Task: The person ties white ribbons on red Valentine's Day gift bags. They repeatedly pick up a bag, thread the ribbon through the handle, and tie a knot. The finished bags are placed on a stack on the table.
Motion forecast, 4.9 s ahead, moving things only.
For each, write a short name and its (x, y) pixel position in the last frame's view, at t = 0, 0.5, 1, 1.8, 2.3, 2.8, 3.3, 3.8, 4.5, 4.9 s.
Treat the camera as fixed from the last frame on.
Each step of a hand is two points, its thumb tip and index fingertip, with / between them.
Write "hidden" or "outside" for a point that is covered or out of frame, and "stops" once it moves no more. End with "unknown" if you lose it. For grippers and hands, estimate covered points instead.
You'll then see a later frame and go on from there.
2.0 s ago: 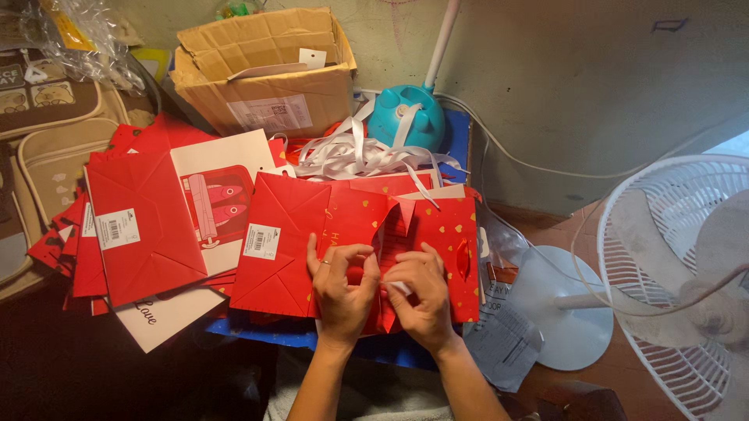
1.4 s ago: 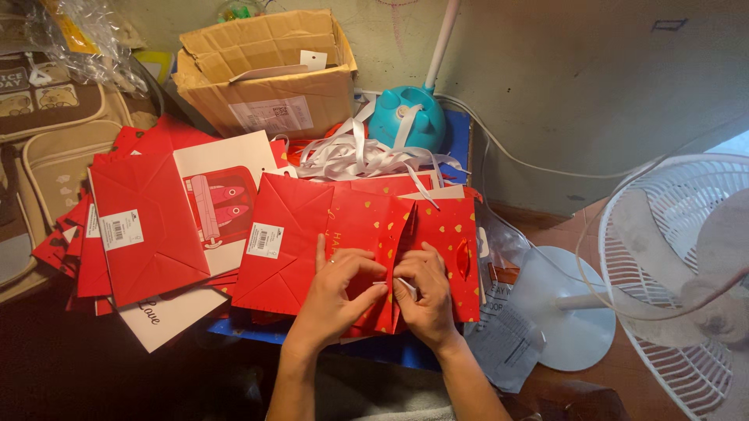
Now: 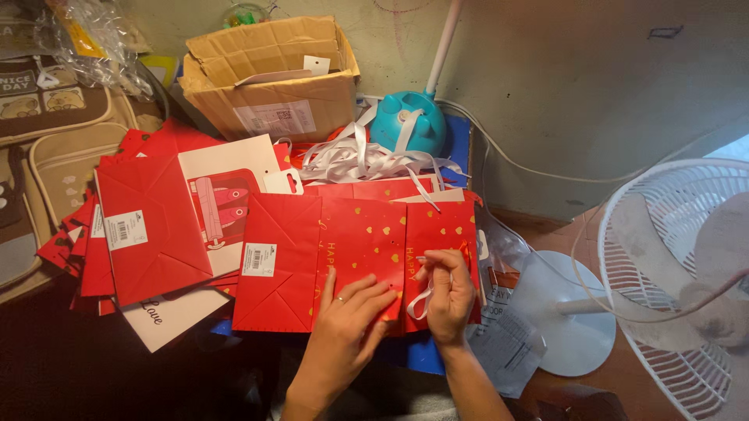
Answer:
red gift bag with gold hearts: (318, 263) (131, 235) (199, 231) (178, 232) stops
red gift bag with gold hearts: (427, 240) (427, 240) (427, 240) (395, 265) (365, 285) (362, 285) (355, 294) stops
white ribbon: (420, 301) (426, 300) (427, 303) (434, 221) (392, 211) hidden hidden hidden hidden hidden
red ribbon: (464, 262) (464, 262) (464, 262) (464, 262) (464, 262) (464, 262) (407, 263) (392, 277) (372, 295) (410, 284)
left hand: (390, 325)/(390, 288) (212, 334)/(197, 318) (328, 248)/(299, 217) (406, 289)/(389, 246) (389, 285)/(378, 250) (392, 288)/(381, 252) (410, 269)/(396, 259) (380, 293)/(371, 293) (364, 300)/(361, 298) (365, 297)/(363, 296)
right hand: (437, 264)/(426, 258) (441, 263)/(430, 257) (450, 252)/(439, 244) (439, 225)/(449, 199) (403, 251)/(415, 232) (436, 231)/(439, 220) (427, 279)/(417, 259) (400, 288)/(402, 278) (400, 303)/(392, 292) (444, 280)/(442, 261)

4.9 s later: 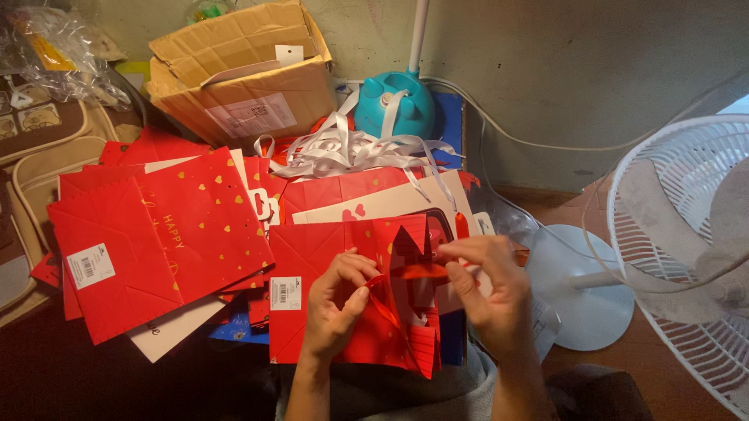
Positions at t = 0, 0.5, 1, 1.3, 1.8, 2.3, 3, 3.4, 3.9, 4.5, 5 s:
red ribbon: (410, 274) (379, 282) (393, 275) (392, 270) (389, 292) (391, 281) (391, 269) (397, 278) (385, 293) stops
left hand: (366, 290)/(365, 289) (360, 297)/(357, 296) (392, 272)/(389, 268) (392, 280)/(385, 252) (380, 265)/(378, 249) (379, 263)/(371, 253) (395, 269)/(385, 247) (387, 261)/(386, 256) (404, 281)/(396, 252) (401, 268)/(397, 265) (399, 271)/(395, 266)
right hand: (445, 267)/(441, 248) (410, 276)/(416, 271) (413, 274)/(414, 272) (412, 272)/(414, 269) (411, 272)/(414, 269) (417, 272)/(415, 270) (426, 268)/(422, 269) (423, 270)/(420, 264) (425, 275)/(413, 260) (419, 269)/(414, 262) (420, 270)/(417, 268)

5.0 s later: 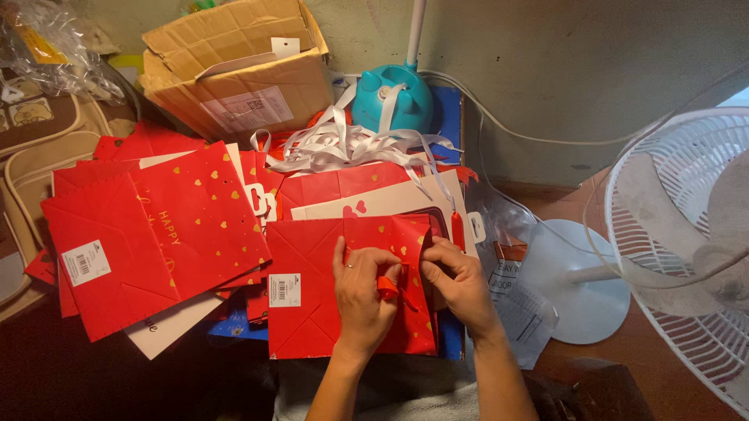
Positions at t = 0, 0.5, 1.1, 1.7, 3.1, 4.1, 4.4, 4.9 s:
red gift bag with gold hearts: (351, 287) (352, 286) (352, 285) (351, 287) (346, 267) (339, 269) stops
red ribbon: (387, 285) (388, 283) (391, 285) (392, 295) (339, 228) (344, 229) (343, 230) (331, 230)
left hand: (397, 266)/(393, 261) (397, 264)/(393, 261) (406, 268)/(402, 257) (415, 275)/(407, 264) (406, 270)/(395, 266) (414, 281)/(389, 281) (402, 275)/(390, 279) (399, 271)/(391, 274)
right hand: (419, 265)/(415, 263) (418, 262)/(421, 262) (425, 265)/(423, 263) (431, 271)/(427, 266) (426, 257)/(417, 247) (417, 291)/(411, 272) (410, 289)/(406, 272) (408, 282)/(409, 274)

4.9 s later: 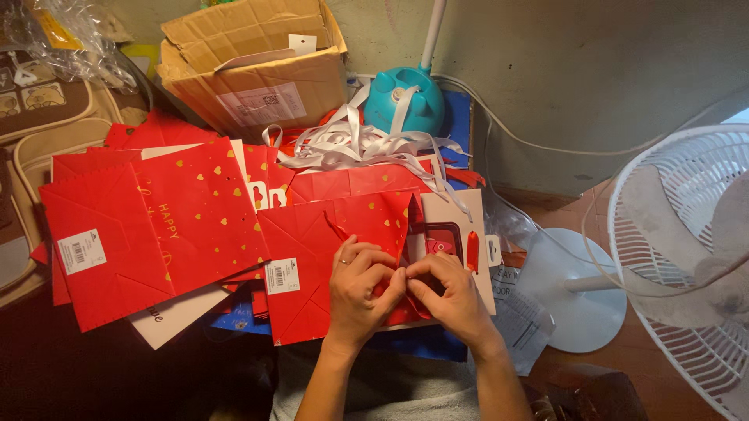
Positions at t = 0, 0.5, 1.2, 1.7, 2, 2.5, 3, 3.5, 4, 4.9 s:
red ribbon: (336, 228) (333, 228) (442, 244) (431, 262) (449, 244) (450, 245) (450, 250) (467, 239) stops
left hand: (402, 272)/(393, 274) (401, 270)/(393, 275) (403, 270)/(393, 276) (406, 271)/(396, 277) (407, 270)/(396, 274) (406, 268)/(395, 272) (406, 267)/(396, 273) (407, 267)/(396, 272) (418, 285)/(402, 276) (401, 283)/(408, 268)
right hand: (410, 283)/(411, 275) (419, 282)/(419, 267) (419, 279)/(416, 262) (434, 268)/(433, 251) (423, 269)/(423, 264) (413, 282)/(412, 249) (433, 265)/(444, 235) (419, 268)/(418, 262) (423, 275)/(421, 263) (425, 278)/(421, 264)

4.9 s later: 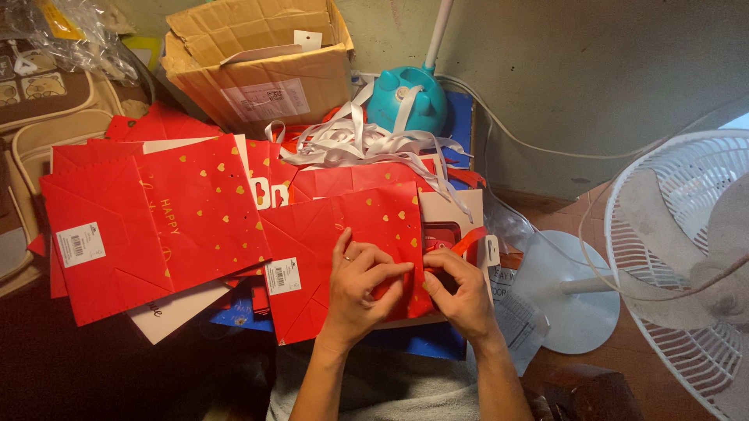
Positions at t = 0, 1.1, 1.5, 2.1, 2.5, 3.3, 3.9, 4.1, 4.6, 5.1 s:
red gift bag with gold hearts: (344, 262) (344, 264) (346, 264) (362, 260) (363, 258) (352, 258) (334, 269) (334, 270) (341, 276) (341, 277)
red ribbon: (467, 241) (467, 237) (447, 209) (350, 166) stops
white ribbon: hidden hidden (415, 269) (415, 269) (415, 269) (417, 254) (402, 257) (397, 260) (390, 286) (368, 288)
left hand: (400, 282)/(408, 267) (417, 283)/(395, 282) (408, 278)/(398, 278) (420, 274)/(409, 276) (415, 276)/(409, 275) (404, 339)/(400, 338) (407, 260)/(395, 263) (403, 266)/(393, 269) (395, 275)/(388, 279) (359, 289)/(360, 291)
right hand: (424, 278)/(420, 264) (426, 274)/(415, 264) (455, 207)/(447, 197) (450, 223)/(450, 200) (454, 258)/(455, 228) (444, 268)/(424, 253) (438, 254)/(428, 236) (418, 262)/(414, 234) (417, 271)/(410, 272) (424, 268)/(416, 260)

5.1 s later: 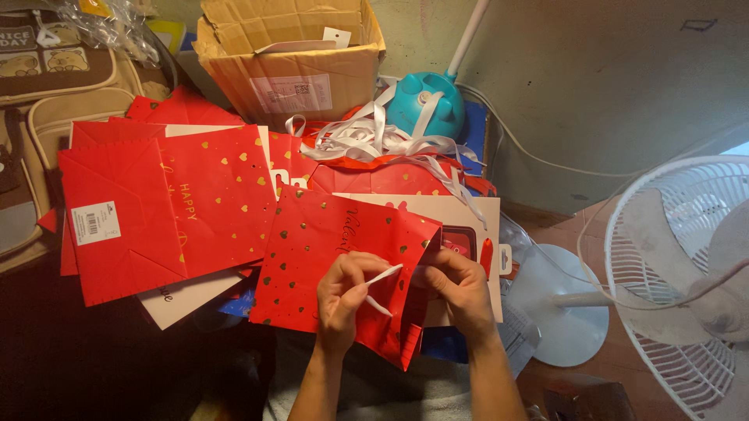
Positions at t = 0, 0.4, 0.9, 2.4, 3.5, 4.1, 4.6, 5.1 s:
white ribbon: (378, 287) (395, 280) (386, 266) (387, 265) (389, 290) (389, 292) (392, 295) (388, 298)
left hand: (366, 287)/(365, 289) (410, 274)/(403, 260) (403, 267)/(395, 250) (407, 261)/(400, 254) (408, 264)/(405, 255) (411, 266)/(408, 254) (403, 264)/(402, 258) (376, 255)/(374, 247)

